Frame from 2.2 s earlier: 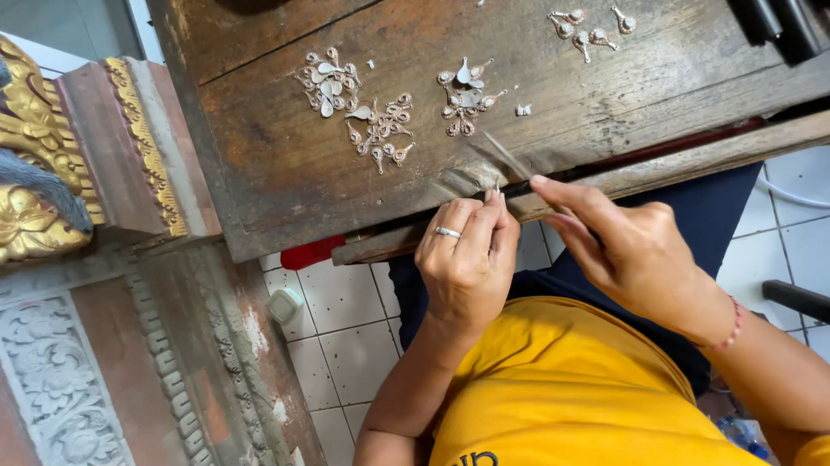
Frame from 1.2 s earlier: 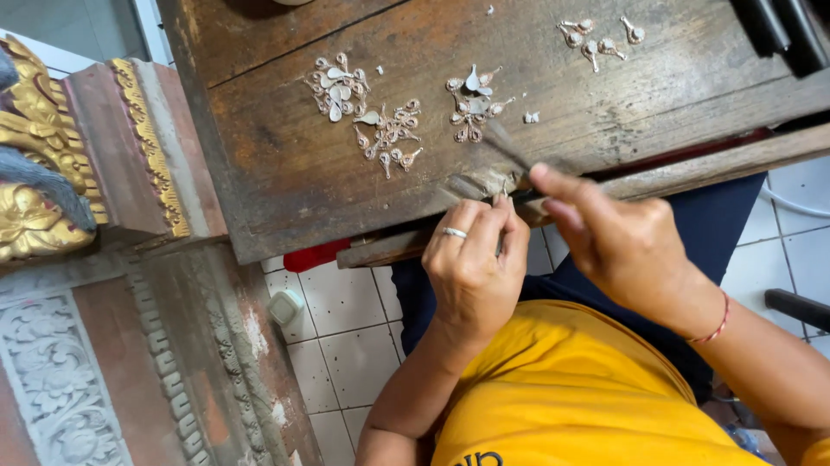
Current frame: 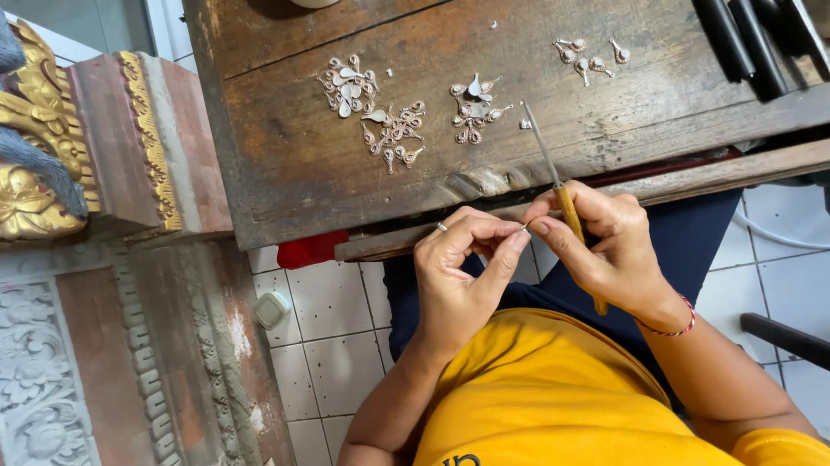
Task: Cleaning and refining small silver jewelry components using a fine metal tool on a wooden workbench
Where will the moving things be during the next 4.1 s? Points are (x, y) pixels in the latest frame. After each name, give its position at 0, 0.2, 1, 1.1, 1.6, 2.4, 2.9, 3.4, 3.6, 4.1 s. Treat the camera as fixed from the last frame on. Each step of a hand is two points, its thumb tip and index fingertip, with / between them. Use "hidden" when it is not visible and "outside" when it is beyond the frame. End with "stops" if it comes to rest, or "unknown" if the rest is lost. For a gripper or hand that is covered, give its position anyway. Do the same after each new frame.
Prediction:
needle file with yellow wooden handle: (564, 202) (570, 197) (517, 205) (522, 213) (534, 217) (586, 202) (558, 201) (514, 208) (542, 232) (548, 237)
small silver teardrop jewelry piece: (524, 227) (510, 204) (497, 197) (497, 196) (499, 196) (523, 220) (514, 217) (493, 200) stops
left hand: (523, 231)/(517, 228) (508, 211)/(506, 213) (496, 199)/(499, 214) (497, 200)/(498, 213) (498, 200)/(500, 207) (520, 225)/(515, 224) (510, 224)/(510, 218) (494, 202)/(497, 219) (498, 205)/(497, 216) (495, 201)/(496, 228)
right hand: (535, 220)/(530, 220) (550, 215)/(557, 174) (529, 223)/(508, 205) (538, 231)/(515, 212) (545, 236)/(522, 219) (549, 216)/(547, 198) (532, 215)/(523, 197) (533, 227)/(509, 205) (553, 253)/(533, 234) (561, 267)/(546, 236)

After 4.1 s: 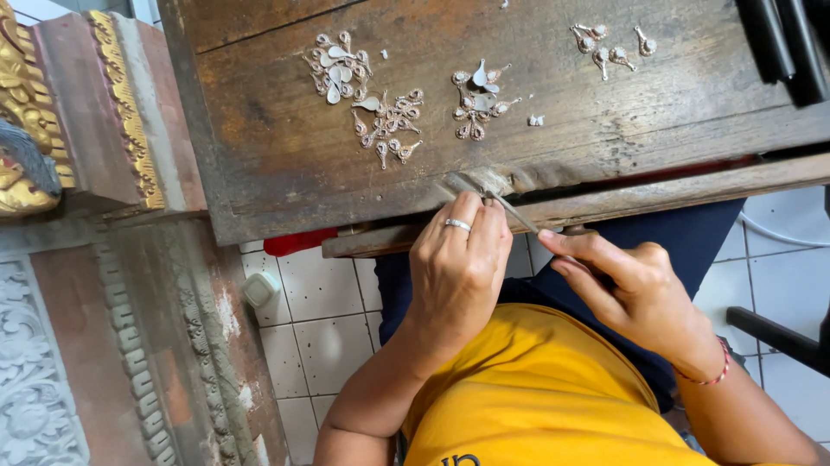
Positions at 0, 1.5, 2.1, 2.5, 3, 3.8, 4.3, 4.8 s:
needle file with yellow wooden handle: (547, 241) (562, 225) (546, 241) (540, 252) (520, 237) (548, 247) (565, 241) (567, 240)
small silver teardrop jewelry piece: (492, 198) (507, 210) (492, 201) (499, 201) stops
left hand: (494, 204)/(493, 234) (504, 225)/(500, 215) (487, 210)/(486, 208) (492, 208)/(495, 209) stops
right hand: (559, 272)/(545, 239) (525, 228)/(514, 215) (536, 255)/(545, 206) (544, 264)/(531, 233) (524, 248)/(511, 217) (559, 259)/(538, 232) (574, 251)/(548, 226) (576, 255)/(551, 233)

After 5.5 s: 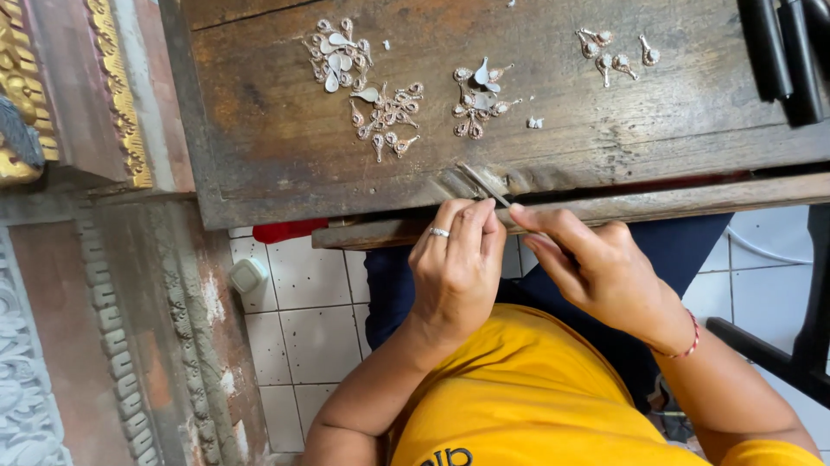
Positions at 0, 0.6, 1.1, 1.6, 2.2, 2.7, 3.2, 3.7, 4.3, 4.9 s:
needle file with yellow wooden handle: (524, 220) (515, 214) (524, 223) (522, 213) (568, 211) (574, 224) (572, 218) (577, 224) (548, 259) (551, 249)
small silver teardrop jewelry piece: (492, 198) (489, 199) (491, 200) (490, 197) (493, 210) (515, 244) (511, 251) (491, 210) (491, 198) (491, 194)
left hand: (485, 208)/(492, 205) (486, 207)/(491, 205) (484, 208)/(491, 205) (483, 203)/(491, 202) (486, 228)/(487, 225) (511, 262)/(507, 249) (488, 260)/(504, 244) (485, 226)/(482, 220) (487, 206)/(485, 212) (486, 207)/(489, 212)
right hand: (531, 248)/(517, 214) (535, 242)/(511, 215) (546, 247)/(518, 221) (533, 247)/(520, 208) (545, 236)/(553, 180) (538, 238)/(538, 235) (536, 236)/(529, 237) (563, 248)/(586, 178) (552, 285)/(544, 247) (557, 274)/(548, 245)

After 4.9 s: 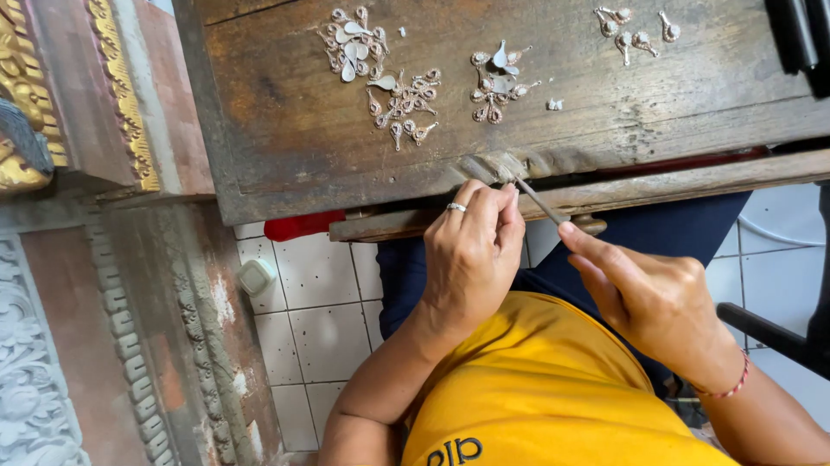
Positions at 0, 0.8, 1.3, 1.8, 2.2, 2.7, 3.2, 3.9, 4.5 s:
needle file with yellow wooden handle: (572, 236) (625, 219) (597, 200) (593, 218) (570, 241) (541, 213) (594, 185) (610, 231) (600, 220)
small silver teardrop jewelry piece: (512, 183) (553, 230) (546, 225) (511, 199) (506, 184) (502, 186) (512, 195) (533, 201) (530, 192)
left hand: (508, 196)/(511, 200) (542, 247)/(540, 242) (540, 238)/(539, 224) (504, 210)/(498, 210) (499, 198)/(500, 198) (498, 190)/(503, 205) (505, 209)/(501, 203) (521, 216)/(536, 185) (517, 205)/(532, 176)
right hand: (579, 261)/(570, 232) (581, 227)/(571, 206) (562, 218)/(559, 221) (582, 237)/(598, 191) (569, 261)/(566, 228) (552, 237)/(540, 210) (595, 199)/(593, 154) (600, 238)/(608, 193) (591, 232)/(595, 187)

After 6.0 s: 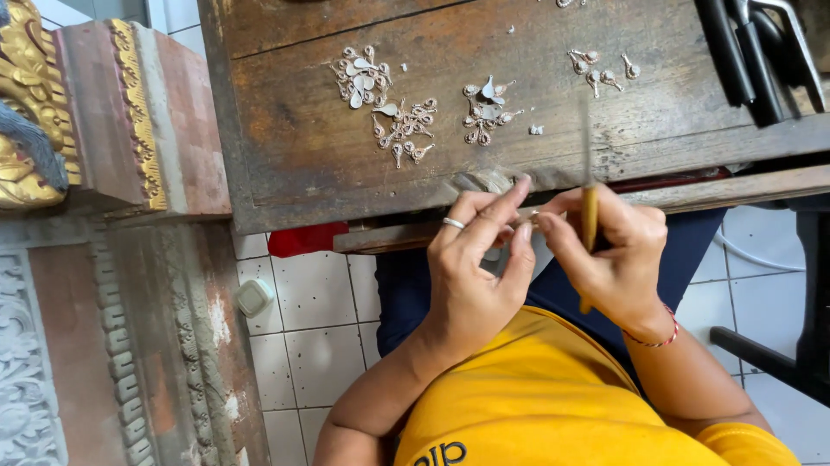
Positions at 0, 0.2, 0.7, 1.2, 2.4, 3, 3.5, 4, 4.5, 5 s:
needle file with yellow wooden handle: (589, 203) (598, 197) (589, 214) (569, 224) (550, 262) (550, 260) (552, 255) (553, 253) (546, 237) (548, 232)
small silver teardrop jewelry piece: (532, 217) (543, 217) (532, 228) (516, 222) (506, 202) stops
left hand: (520, 229)/(525, 183) (537, 230)/(538, 212) (524, 234)/(528, 230) (517, 227)/(512, 229) (499, 209)/(502, 210) (500, 211)/(503, 214) (501, 209)/(503, 213) stops
right hand: (545, 213)/(552, 218) (558, 215)/(551, 217) (545, 221)/(546, 216) (533, 227)/(530, 217) (556, 293)/(546, 257) (558, 293)/(548, 251) (560, 290)/(553, 248) (559, 284)/(551, 246) (550, 249)/(534, 223) (549, 241)/(529, 207)

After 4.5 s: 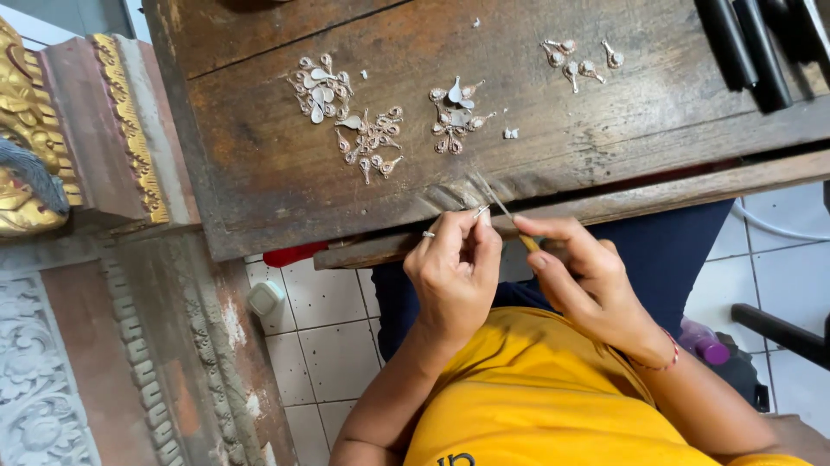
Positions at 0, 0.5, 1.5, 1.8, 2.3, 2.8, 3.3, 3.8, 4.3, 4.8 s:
needle file with yellow wooden handle: (530, 245) (530, 242) (515, 231) (515, 236) (524, 247) (539, 260) (544, 260) (541, 247) (525, 247) (547, 234)
left hand: (479, 215)/(484, 226) (482, 216)/(484, 228) (481, 220)/(482, 230) (482, 216)/(486, 227) (481, 214)/(485, 225) (481, 214)/(484, 228) (481, 217)/(483, 235) (480, 218)/(483, 227) (481, 215)/(485, 226) (492, 226)/(493, 242)
right hand: (536, 257)/(518, 231) (532, 251)/(508, 217) (522, 258)/(507, 220) (513, 257)/(493, 230) (521, 266)/(502, 235) (552, 270)/(529, 243) (547, 273)/(525, 241) (544, 265)/(526, 225) (520, 263)/(503, 234) (546, 237)/(527, 196)

